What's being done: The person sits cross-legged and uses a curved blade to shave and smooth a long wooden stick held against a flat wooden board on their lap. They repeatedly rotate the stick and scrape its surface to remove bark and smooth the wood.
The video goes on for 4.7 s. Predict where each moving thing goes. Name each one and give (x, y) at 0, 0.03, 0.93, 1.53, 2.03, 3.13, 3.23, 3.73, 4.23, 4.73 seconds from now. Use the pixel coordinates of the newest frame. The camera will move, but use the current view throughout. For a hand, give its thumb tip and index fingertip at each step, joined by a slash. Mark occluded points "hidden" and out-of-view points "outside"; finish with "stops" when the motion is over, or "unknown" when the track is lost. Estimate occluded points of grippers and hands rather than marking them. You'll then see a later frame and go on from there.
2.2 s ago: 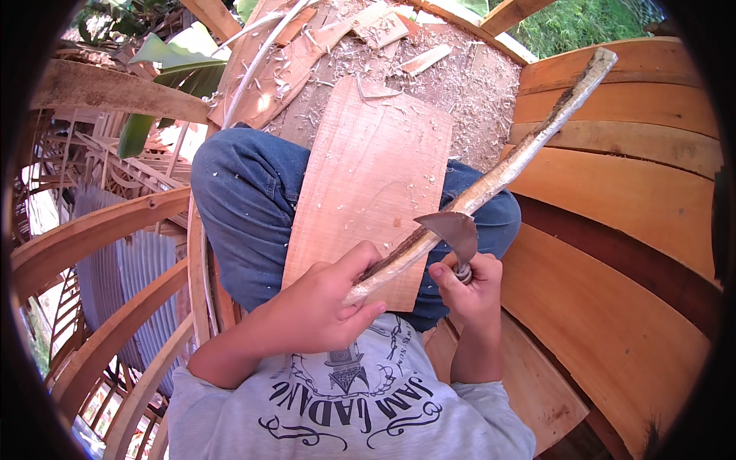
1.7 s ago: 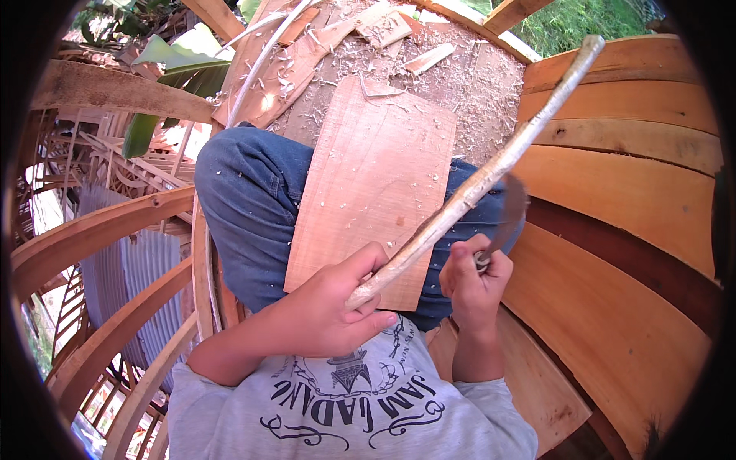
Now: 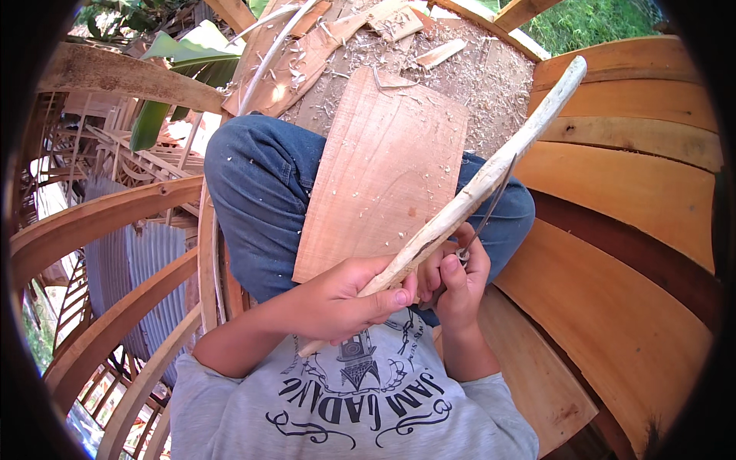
long wooden stick: (466, 202) (469, 209) (471, 164) (468, 165) (458, 162) (460, 166) (465, 172) (470, 182) (469, 188) (459, 175)
curved sickle with wooden handle: (492, 205) (494, 203) (464, 232) (454, 209) (439, 216) (421, 234) (453, 206) (455, 215) (451, 217) (394, 261)
left hand: (413, 293)/(411, 299) (414, 297)/(412, 301) (382, 279)/(360, 263) (377, 288)/(349, 275) (372, 282)/(352, 276) (383, 293)/(369, 286) (380, 296)/(366, 288) (371, 296)/(352, 285) (365, 297)/(346, 287) (349, 287)/(336, 282)
right hand: (445, 251)/(435, 239) (443, 250)/(433, 235) (443, 253)/(437, 256) (443, 220)/(483, 230) (437, 224)/(459, 235) (428, 228)/(454, 222) (432, 222)/(448, 220) (427, 244)/(437, 236) (423, 246)/(432, 238) (390, 271)/(413, 249)

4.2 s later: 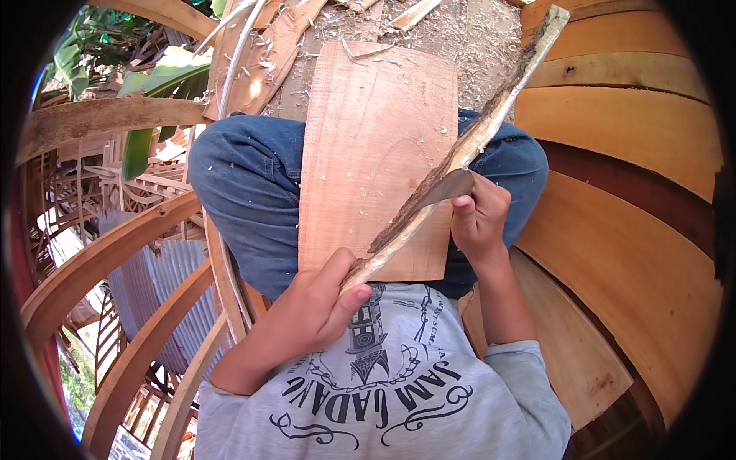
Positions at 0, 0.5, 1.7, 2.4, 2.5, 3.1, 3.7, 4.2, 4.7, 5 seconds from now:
long wooden stick: (468, 149) (456, 137) (463, 142) (443, 134) (445, 129) (436, 131) (437, 146) (451, 140) (453, 142) (457, 149)
curved sickle with wooden handle: (454, 185) (400, 241) (452, 181) (437, 166) (438, 160) (427, 182) (481, 148) (518, 141) (523, 148) (416, 214)
left hand: (371, 286)/(351, 278) (352, 278)/(340, 274) (361, 288)/(345, 277) (353, 281)/(341, 278) (349, 277)/(341, 275) (311, 281)/(332, 254) (317, 278)/(327, 288) (324, 272)/(340, 290) (329, 277)/(336, 284) (336, 278)/(338, 284)
right hand: (426, 222)/(438, 211) (397, 253)/(421, 225) (421, 217)/(432, 203) (432, 179)/(442, 178) (433, 181)/(442, 184) (438, 254)/(450, 252) (443, 217)/(453, 217) (469, 196)/(478, 200) (465, 201)/(475, 204) (432, 252)/(444, 253)

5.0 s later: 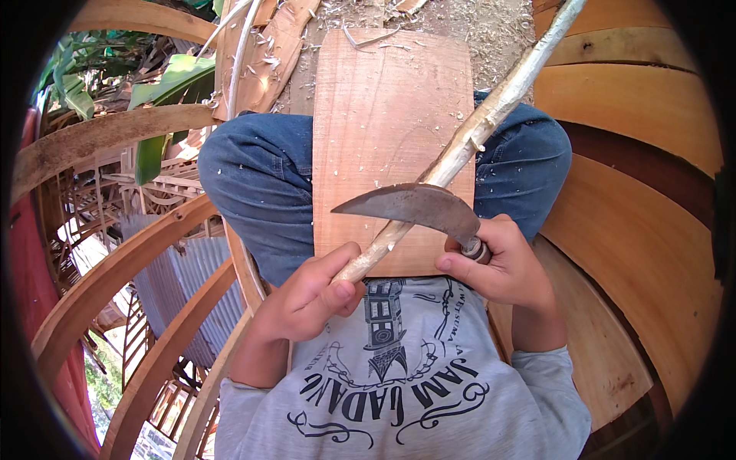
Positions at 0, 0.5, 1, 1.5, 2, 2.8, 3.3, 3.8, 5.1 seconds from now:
long wooden stick: (471, 136) (463, 130) (508, 130) (494, 127) (499, 128) (473, 112) (483, 115) (496, 127) (505, 139)
curved sickle with wooden handle: (431, 207) (446, 175) (506, 150) (484, 167) (450, 200) (466, 137) (496, 134) (503, 150) (480, 187)
left hand: (347, 281)/(354, 283) (347, 289)/(360, 274) (366, 278)/(368, 280) (376, 270)/(376, 272) (366, 271)/(364, 267) (351, 269)/(349, 266) (367, 267)/(371, 261) (379, 275)/(368, 268) (377, 275)/(365, 271)
right hand: (450, 248)/(463, 248) (447, 243)/(454, 246) (475, 212)/(481, 205) (470, 220)/(484, 225) (470, 220)/(482, 229) (449, 210)/(451, 211) (475, 195)/(479, 197) (473, 209)/(485, 222) (461, 220)/(467, 218)

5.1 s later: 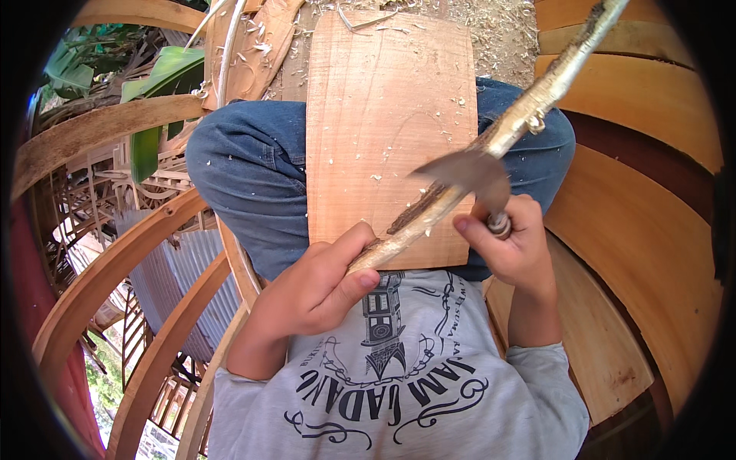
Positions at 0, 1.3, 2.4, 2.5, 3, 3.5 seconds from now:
long wooden stick: (512, 127) (489, 123) (410, 86) (382, 77) (364, 66) (363, 64)
curved sickle with wooden handle: (483, 176) (466, 158) (445, 117) (418, 117) (360, 118) (390, 103)
left hand: (377, 273)/(363, 267) (367, 277)/(366, 266) (308, 248)/(328, 251) (291, 237)/(304, 248) (288, 216)/(286, 221) (296, 211)/(294, 210)
right hand: (464, 211)/(469, 208) (444, 213)/(451, 210) (436, 181)/(455, 162) (428, 179)/(447, 163) (381, 148)/(406, 146) (413, 127)/(443, 134)

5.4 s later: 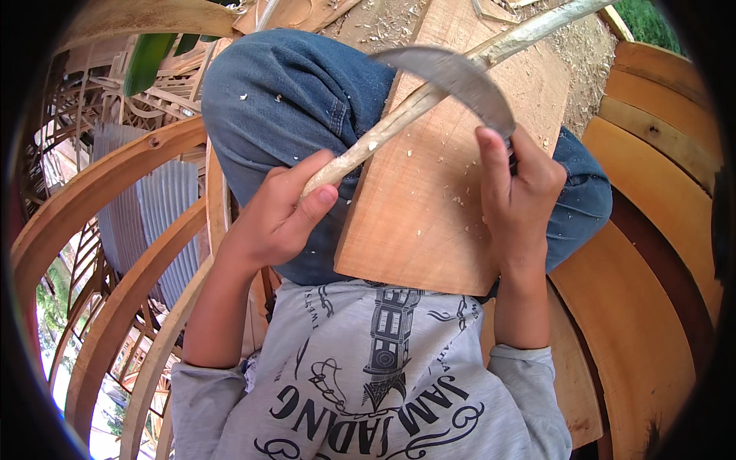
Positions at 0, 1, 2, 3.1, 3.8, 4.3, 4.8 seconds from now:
long wooden stick: (466, 69) (454, 45) (450, 51) (475, 62) (470, 63) (464, 58) (463, 58)
curved sickle with wooden handle: (471, 87) (478, 72) (458, 109) (491, 99) (469, 116) (642, 113) (422, 142)
left hand: (340, 190)/(328, 196) (323, 187)/(318, 193) (349, 225)/(329, 198) (345, 219)/(332, 196) (348, 219)/(335, 198) (343, 218)/(320, 202) (342, 220)/(317, 202)
right hand: (462, 139)/(503, 169) (484, 161)/(495, 167) (449, 213)/(452, 188) (462, 201)/(476, 191) (463, 203)/(479, 191) (532, 163)/(547, 177) (449, 203)/(458, 183)

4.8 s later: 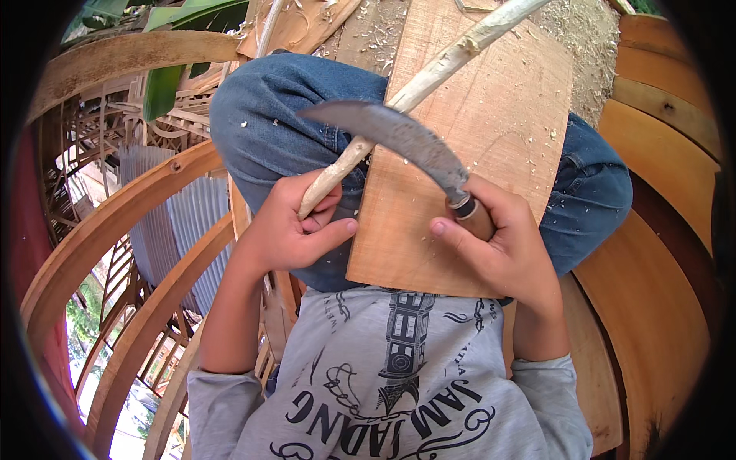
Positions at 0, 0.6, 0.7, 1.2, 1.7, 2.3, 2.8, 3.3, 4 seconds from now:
long wooden stick: (455, 56) (461, 59) (461, 54) (449, 52) (445, 54) (443, 57) (446, 58) (448, 33) (422, 39)
curved sickle with wooden handle: (421, 147) (438, 151) (492, 96) (608, 75) (398, 181) (446, 152) (556, 98) (456, 109) (444, 95)
left hand: (352, 228)/(327, 213) (345, 234)/(326, 218) (345, 235)/(322, 216) (348, 230)/(318, 212) (356, 222)/(344, 205) (353, 223)/(340, 208) (356, 224)/(339, 211) (329, 181)/(336, 208) (318, 185)/(327, 210)
right hand: (452, 206)/(461, 185) (465, 222)/(478, 208) (462, 217)/(475, 199) (542, 147)/(556, 159) (422, 255)/(432, 244) (456, 239)/(460, 230) (539, 183)/(533, 186) (472, 190)/(485, 171) (453, 120)/(516, 143)

